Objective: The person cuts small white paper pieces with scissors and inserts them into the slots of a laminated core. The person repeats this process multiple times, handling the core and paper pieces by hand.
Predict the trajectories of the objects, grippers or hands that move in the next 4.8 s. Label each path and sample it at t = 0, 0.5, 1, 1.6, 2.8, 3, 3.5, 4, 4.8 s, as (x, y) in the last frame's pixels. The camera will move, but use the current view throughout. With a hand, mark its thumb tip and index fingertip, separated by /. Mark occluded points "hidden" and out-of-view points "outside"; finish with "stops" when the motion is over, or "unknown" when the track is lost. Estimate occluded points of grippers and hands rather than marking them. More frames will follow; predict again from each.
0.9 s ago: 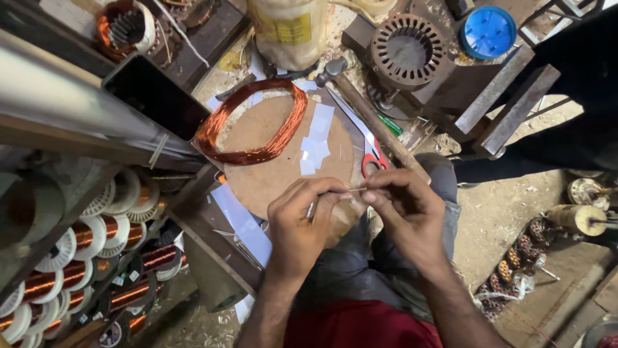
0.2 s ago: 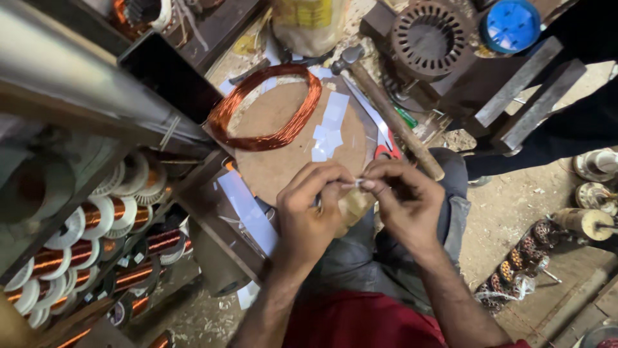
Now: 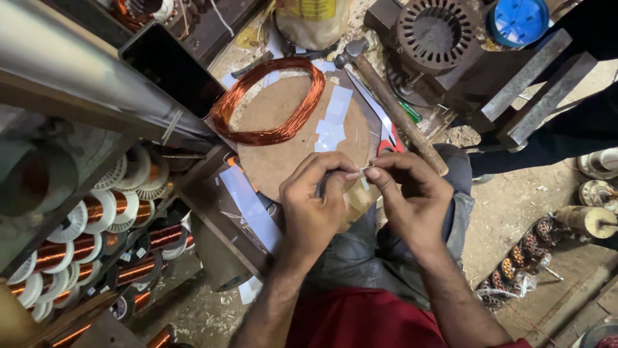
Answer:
small white paper piece: (361, 174) (368, 167) (366, 183) (373, 172) hidden hidden hidden hidden hidden
left hand: (343, 169)/(349, 166) (350, 170)/(351, 164) (352, 188)/(361, 174) (331, 175)/(320, 160) (326, 196)/(309, 161) (326, 196)/(309, 161) (325, 190)/(310, 158) (326, 182)/(313, 154) (323, 195)/(310, 163)
right hand: (375, 172)/(380, 161) (383, 169)/(383, 160) (383, 191)/(381, 181) (377, 186)/(383, 169) (348, 201)/(351, 184) (341, 205)/(345, 180) (341, 210)/(345, 175) (343, 208)/(346, 173) (353, 205)/(353, 183)

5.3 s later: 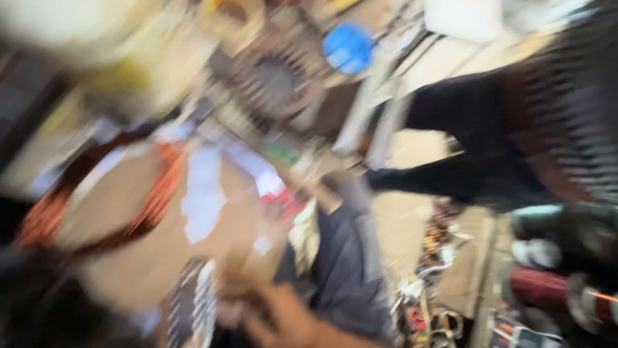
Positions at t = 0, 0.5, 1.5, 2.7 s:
laminated metal core with paper-lined slots: (191, 304) (204, 290) (213, 286) (247, 290)
left hand: (230, 291)/(211, 265) (205, 306)/(180, 279) (203, 324)/(171, 284) (233, 343)/(243, 305)
right hand: (245, 306)/(229, 269) (254, 295)/(240, 259) (256, 286)/(245, 255) (293, 302)/(278, 274)

